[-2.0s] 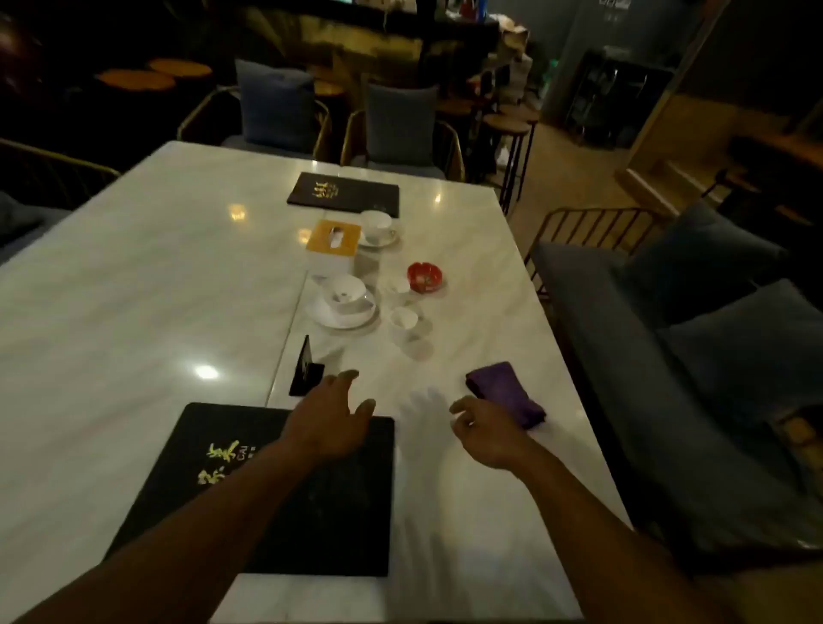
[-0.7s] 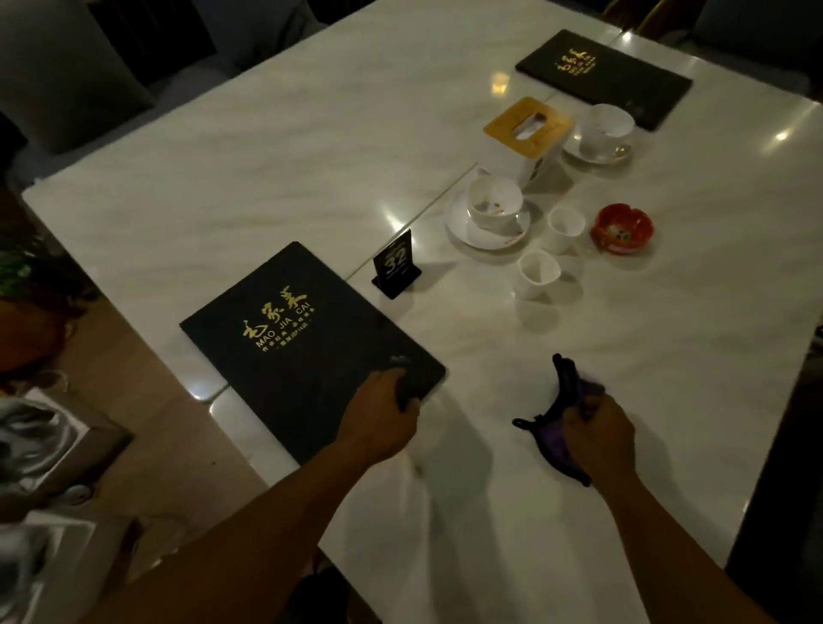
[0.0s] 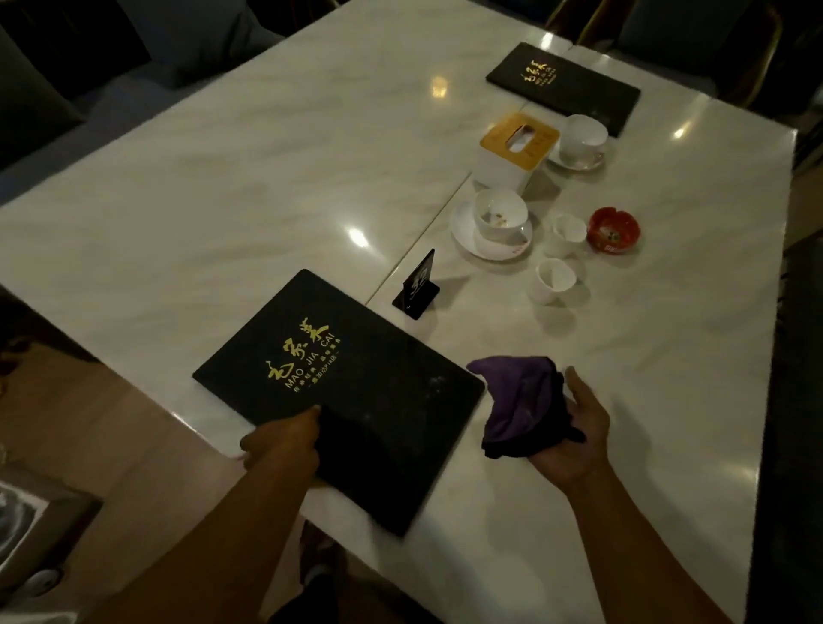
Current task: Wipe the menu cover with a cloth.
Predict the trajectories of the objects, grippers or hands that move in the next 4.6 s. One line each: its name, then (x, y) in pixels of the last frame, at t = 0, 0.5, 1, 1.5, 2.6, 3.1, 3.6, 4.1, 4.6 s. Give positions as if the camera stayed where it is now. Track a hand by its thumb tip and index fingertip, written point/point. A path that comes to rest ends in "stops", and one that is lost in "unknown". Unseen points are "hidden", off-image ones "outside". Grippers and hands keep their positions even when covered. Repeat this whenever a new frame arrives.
black menu with gold lettering: (341, 392) (331, 387) (348, 418) (354, 427) (358, 428) (354, 430) (360, 440) (374, 442) (430, 476)
purple cleaning cloth: (522, 405) (481, 419) (475, 416) (378, 500) (385, 538) (381, 541) (439, 418) (494, 427) (546, 448)
left hand: (327, 401)/(272, 432) (302, 418)/(287, 429) (298, 443)/(270, 435) (324, 450)/(332, 450) (327, 457)/(322, 462) (326, 458)/(315, 463) (326, 459)/(314, 469) (342, 468)/(327, 486) (398, 499)/(394, 539)
right hand: (548, 376)/(523, 370) (477, 417)/(495, 389) (472, 428)/(474, 399) (352, 550)/(364, 482) (365, 564)/(360, 524) (357, 568)/(338, 531) (413, 418)/(419, 382) (467, 434)/(469, 400) (528, 451)/(528, 419)

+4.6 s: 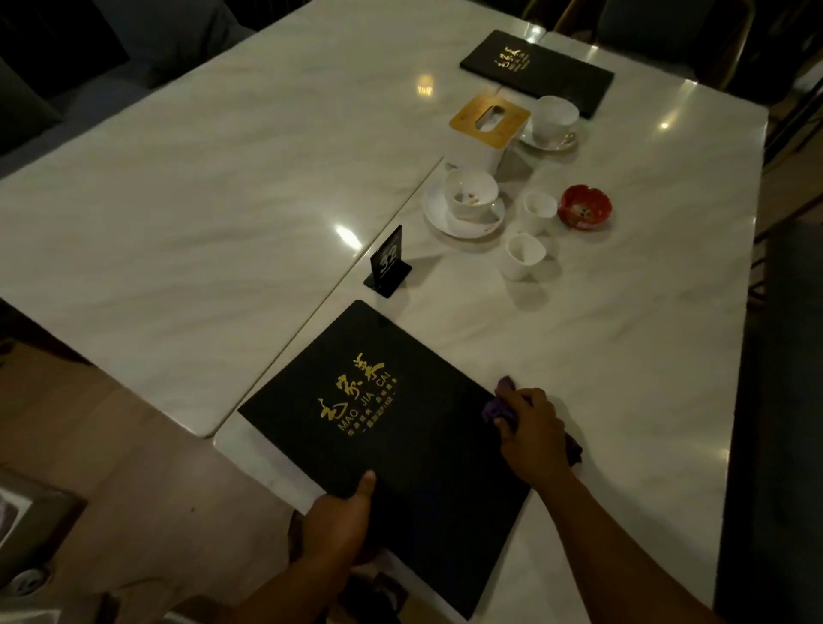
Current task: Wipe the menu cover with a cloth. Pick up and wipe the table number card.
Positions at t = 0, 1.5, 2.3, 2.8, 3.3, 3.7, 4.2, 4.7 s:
black menu with gold lettering: (399, 446) (413, 429) stops
purple cleaning cloth: (517, 418) (527, 381) (640, 353) (585, 353) (547, 343) (538, 335) (523, 342) (550, 351)
black table number 32 card: (387, 264) (391, 262) (529, 333) (530, 363) (527, 355) (530, 359) (529, 335) (536, 345)
left hand: (365, 470)/(361, 510) (385, 281)/(370, 273) (508, 344)/(511, 341) (507, 372)/(512, 365) (503, 362)/(520, 357) (510, 363)/(525, 357) (501, 330)/(521, 333) (523, 314)/(525, 319)
right hand: (500, 422)/(500, 391) (538, 363)/(531, 354) (646, 337)/(642, 310) (595, 365)/(580, 331) (562, 360)/(552, 333) (552, 349)/(541, 320) (544, 359)/(515, 339) (561, 374)/(539, 359)

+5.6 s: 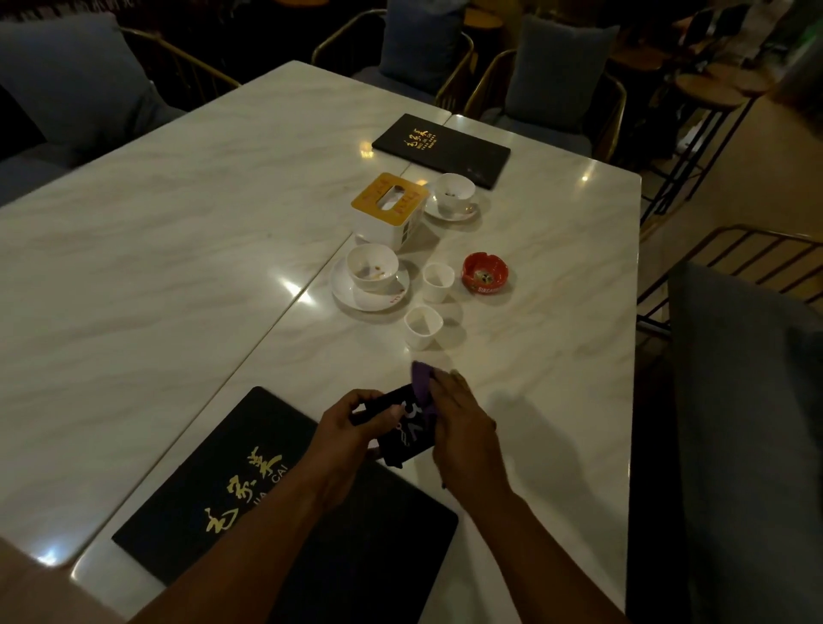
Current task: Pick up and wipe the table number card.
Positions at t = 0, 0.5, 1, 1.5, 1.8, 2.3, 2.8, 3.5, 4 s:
purple cleaning cloth: (426, 392) (440, 435) (439, 403) (430, 384) (385, 381) (370, 406) (438, 446) (412, 442) (419, 475)
black table number 32 card: (400, 425) (397, 432) (398, 408) (398, 402) (386, 411) (391, 395) (363, 393) (330, 360) (333, 360)
left hand: (396, 414)/(394, 400) (372, 407)/(383, 395) (410, 413)/(407, 392) (373, 383)/(414, 405) (364, 390)/(403, 405) (370, 395)/(395, 410) (357, 386)/(371, 391) (329, 373)/(314, 366) (326, 375)/(317, 381)
right hand: (435, 415)/(428, 375) (439, 396)/(430, 394) (447, 370)/(439, 360) (442, 397)/(434, 360) (406, 399)/(383, 370) (396, 433)/(371, 399) (442, 414)/(428, 388) (416, 409)/(411, 395) (422, 442)/(410, 432)

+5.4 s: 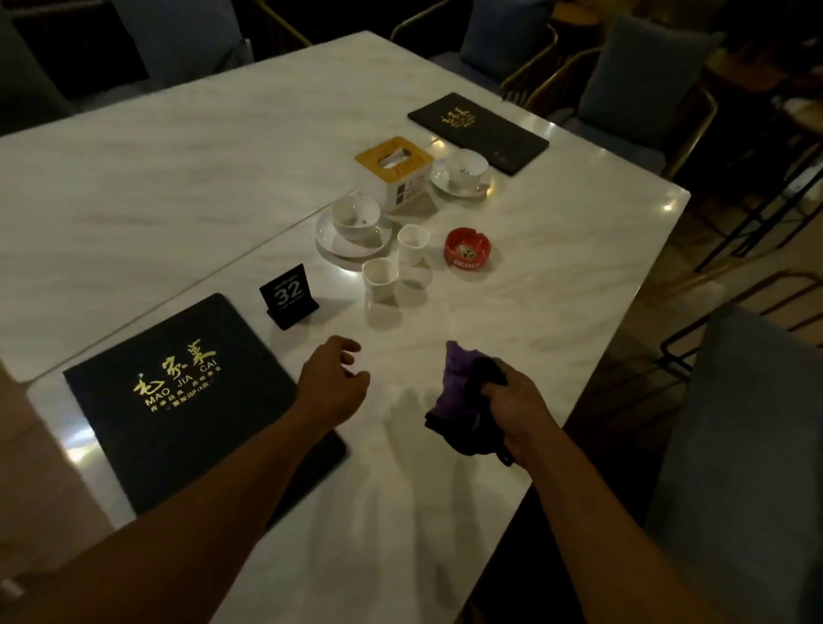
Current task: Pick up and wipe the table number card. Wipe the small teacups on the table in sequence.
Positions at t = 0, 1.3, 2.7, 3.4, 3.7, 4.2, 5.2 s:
purple cleaning cloth: (467, 405) (483, 301) (477, 235) (472, 262) (482, 248) (501, 224) (483, 253)
small white teacup: (381, 278) (383, 274) (422, 237) (419, 241) (427, 244) (438, 245) (447, 249)
left hand: (368, 371)/(357, 345) (410, 281)/(377, 257) (434, 247)/(418, 210) (432, 255)/(418, 215) (435, 257)/(429, 216) (467, 251)/(431, 230) (448, 231)/(446, 240)
right hand: (477, 391)/(467, 361) (480, 286)/(464, 275) (457, 219)/(439, 231) (441, 249)/(431, 254) unknown

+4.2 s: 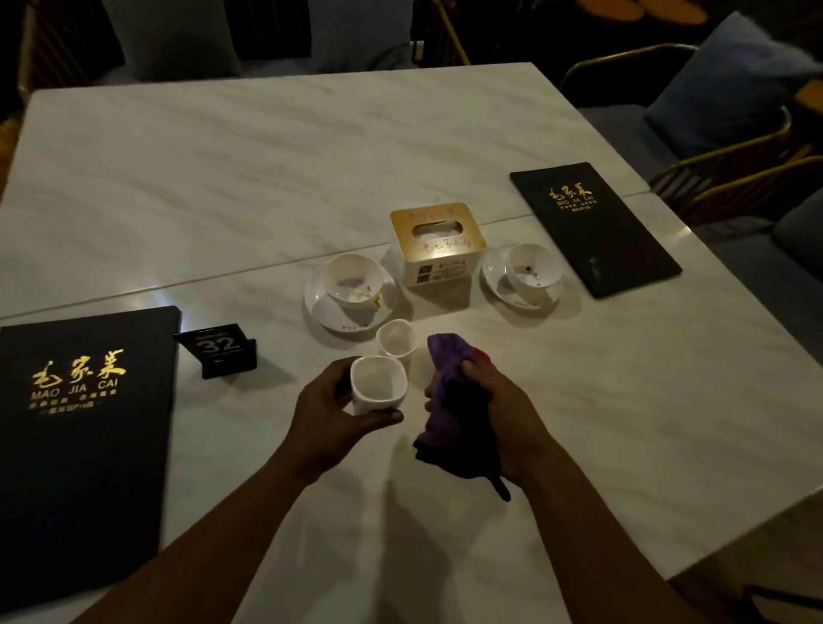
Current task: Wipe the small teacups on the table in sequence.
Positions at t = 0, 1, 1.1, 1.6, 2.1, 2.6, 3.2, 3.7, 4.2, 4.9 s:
purple cleaning cloth: (458, 412) (410, 439) (408, 435) (378, 378) (401, 413) (387, 362) (382, 452) (423, 466) (432, 453) (448, 428)
small white teacup: (377, 386) (382, 400) (381, 397) (366, 382) (387, 384) (376, 365) (351, 382) (336, 376) stops
left hand: (400, 419)/(375, 365) (378, 385)/(387, 386) (378, 383)/(387, 380) (369, 355)/(392, 362) (372, 372)/(381, 348) (376, 369)/(390, 341) (375, 411)/(357, 387) (352, 401)/(330, 352) (362, 393)/(331, 342) (414, 356)/(394, 321)
right hand: (458, 364)/(436, 368) (416, 389)/(401, 382) (412, 390)/(402, 376) (373, 398)/(390, 347) (414, 356)/(399, 355) (393, 370)/(391, 338) (387, 394)/(372, 400) (419, 439)/(412, 422) (435, 419)/(429, 400) (452, 419)/(449, 385)

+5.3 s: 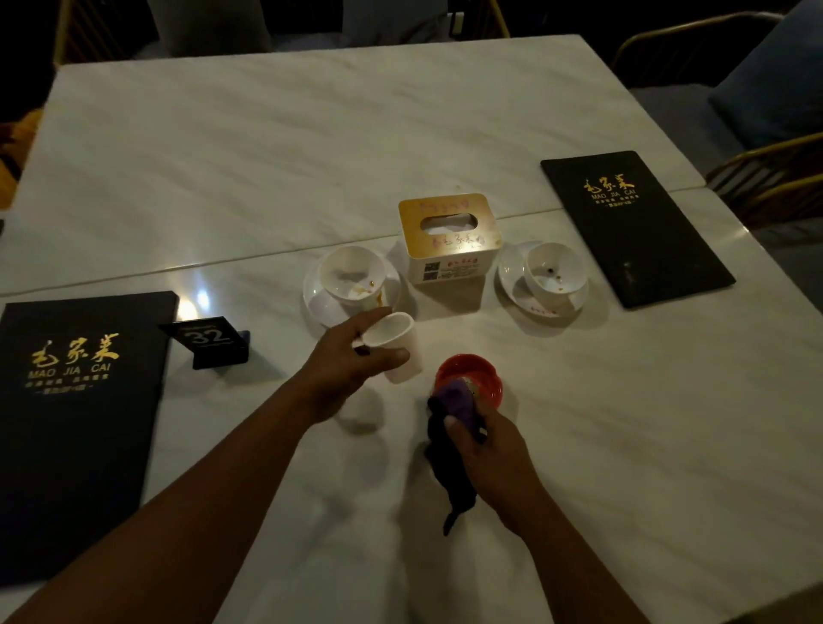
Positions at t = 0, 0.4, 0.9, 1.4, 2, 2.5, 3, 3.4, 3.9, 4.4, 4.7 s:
purple cleaning cloth: (453, 437) (451, 400) (438, 423) (405, 409) (422, 416) (420, 401) (430, 423) (472, 415) (405, 394) (409, 482) (459, 440)
small white teacup: (385, 337) (383, 383) (378, 412) (373, 426) (391, 424) (384, 403) (380, 441) (363, 414) (368, 413) (373, 420) (352, 399)
left hand: (407, 357)/(396, 313) (375, 356)/(390, 346) (358, 362)/(375, 362) (356, 368)/(386, 377) (367, 377)/(389, 363) (360, 342)/(396, 343) (385, 388)/(418, 361) (393, 453)/(392, 353) (391, 436)/(393, 366) (396, 411)/(393, 372) (402, 419)/(362, 342)
right hand: (448, 414)/(448, 395) (454, 391)/(442, 360) (448, 399)/(431, 366) (415, 427)/(388, 410) (436, 389)/(422, 362) (415, 396)/(419, 355) (449, 375)/(424, 377) (475, 384)/(467, 356) (400, 443)/(373, 394) (396, 427)/(370, 407) (477, 388)/(459, 374)

